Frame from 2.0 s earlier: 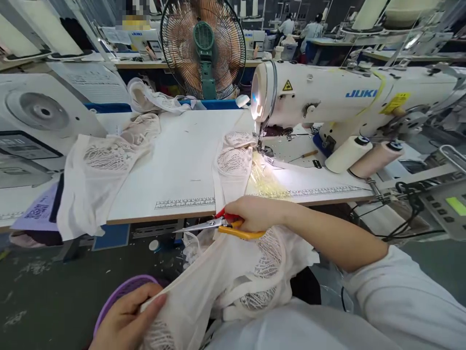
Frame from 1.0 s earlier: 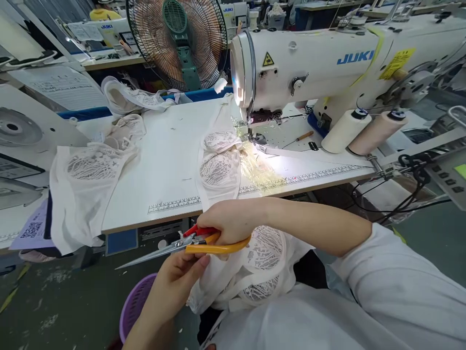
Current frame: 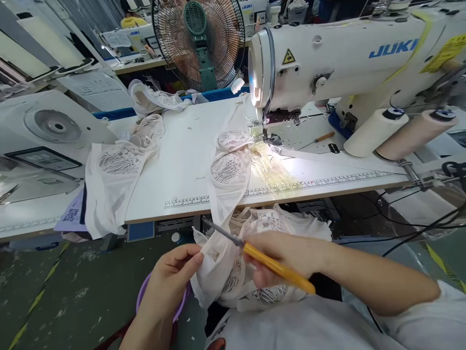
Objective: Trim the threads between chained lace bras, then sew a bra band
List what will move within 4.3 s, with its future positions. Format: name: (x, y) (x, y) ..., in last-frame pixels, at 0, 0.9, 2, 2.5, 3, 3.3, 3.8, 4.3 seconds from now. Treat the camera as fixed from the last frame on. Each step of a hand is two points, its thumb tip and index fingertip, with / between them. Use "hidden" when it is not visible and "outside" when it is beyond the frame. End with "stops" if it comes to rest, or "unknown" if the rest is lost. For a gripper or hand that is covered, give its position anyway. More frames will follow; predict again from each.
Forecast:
scissors with orange and red handles: (251, 251) (237, 270) (314, 215) (247, 250) (273, 252) (284, 268) (281, 222) (268, 221)
pale pink lace bra: (217, 272) (211, 281) (252, 263) (249, 280) (233, 288) (226, 300) (266, 290) (255, 284)
left hand: (204, 254)/(206, 255) (202, 255)/(200, 269) (213, 255)/(218, 253) (239, 256)/(244, 267) (187, 269)/(190, 276) (199, 251)/(203, 263) (246, 246)/(247, 241) (245, 239)/(250, 254)
right hand: (247, 290)/(257, 266) (230, 300)/(252, 289) (301, 216)/(303, 214) (260, 269)/(265, 258) (268, 263)/(281, 258) (275, 284)/(287, 274) (259, 244)/(258, 235) (246, 236)/(250, 228)

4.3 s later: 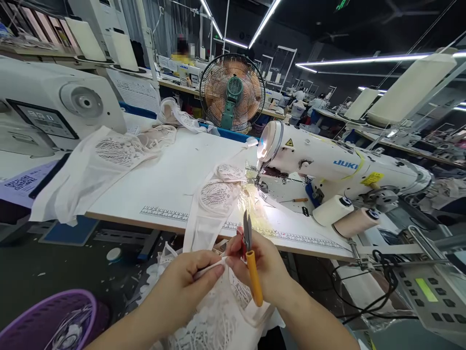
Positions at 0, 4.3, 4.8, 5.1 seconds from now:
scissors with orange and red handles: (250, 254) (222, 254) stops
pale pink lace bra: (217, 196) (185, 240) (200, 264) (210, 281)
pale pink lace bra: hidden (235, 170) (230, 179) (227, 183)
right hand: (228, 263)/(232, 256) (220, 276)/(221, 266) unknown

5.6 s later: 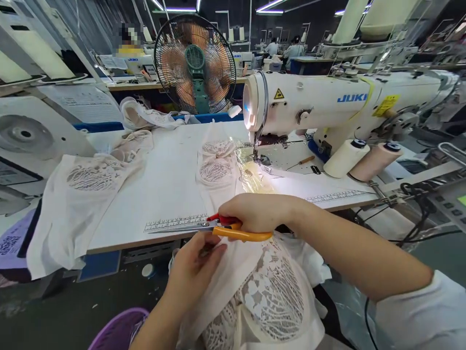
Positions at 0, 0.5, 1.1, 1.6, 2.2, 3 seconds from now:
scissors with orange and red handles: (215, 227) (215, 215) (210, 216) (210, 220) (246, 220) (232, 249)
pale pink lace bra: (251, 292) (256, 273) (258, 276) (260, 273) (249, 285) (227, 296)
left hand: (221, 246)/(220, 245) (223, 240)/(219, 237) (227, 233)/(216, 238) (234, 234)/(229, 234) (216, 227)/(209, 237) (206, 228)/(200, 244)
right hand: (231, 235)/(238, 229) (235, 224)/(238, 219) (235, 224)/(237, 222) (235, 226)/(238, 223) (236, 247)/(244, 236) (223, 275)/(243, 264)

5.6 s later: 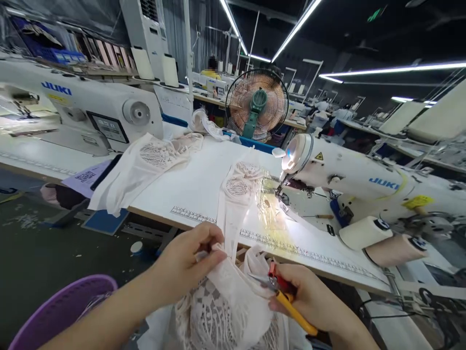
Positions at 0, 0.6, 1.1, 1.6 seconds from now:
scissors with orange and red handles: (277, 291) (272, 238) (280, 242) (267, 272)
pale pink lace bra: (222, 311) (252, 308) (249, 312) (240, 304)
left hand: (221, 252)/(221, 246) (252, 253)/(255, 231) (257, 256)/(247, 263) (254, 254)/(245, 261)
right hand: (269, 304)/(285, 295) (253, 256)/(261, 244) (268, 265)/(267, 252) (259, 299)/(269, 287)

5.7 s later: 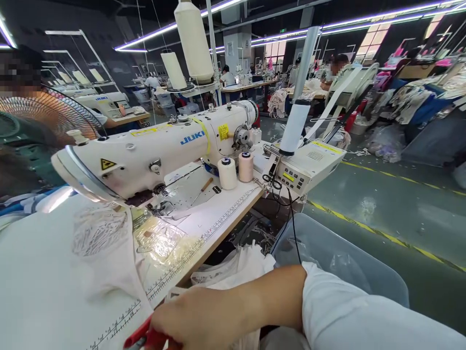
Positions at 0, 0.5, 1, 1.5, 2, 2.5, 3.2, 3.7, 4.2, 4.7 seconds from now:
scissors with orange and red handles: (142, 338) outside outside outside outside outside outside outside stops
pale pink lace bra: (106, 248) (117, 271) stops

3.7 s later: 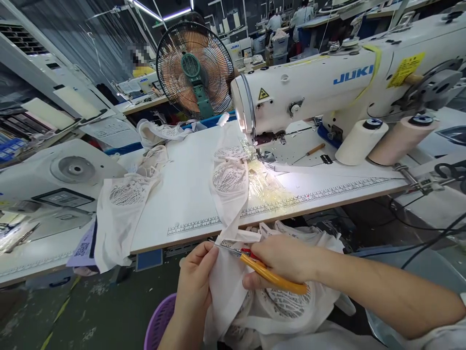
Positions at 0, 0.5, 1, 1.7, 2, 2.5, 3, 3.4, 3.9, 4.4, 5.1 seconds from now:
scissors with orange and red handles: (245, 257) (247, 257) (248, 258) (296, 241) (325, 231) (256, 269) (266, 262) (296, 277) (279, 229) (276, 225) (278, 253)
pale pink lace bra: (233, 292) (236, 295) (239, 294) (252, 291) (255, 287) (249, 314) (236, 304) (241, 304) (262, 301) (261, 302) (252, 302)
left hand: (222, 245)/(218, 257) (225, 248)/(221, 259) (226, 247)/(224, 257) (238, 265)/(233, 241) (221, 270)/(226, 267) (239, 280)/(247, 282) (186, 279)/(189, 277) (212, 253)/(212, 238) (249, 250)/(249, 235) (253, 249)/(258, 261) (246, 250)/(238, 265)

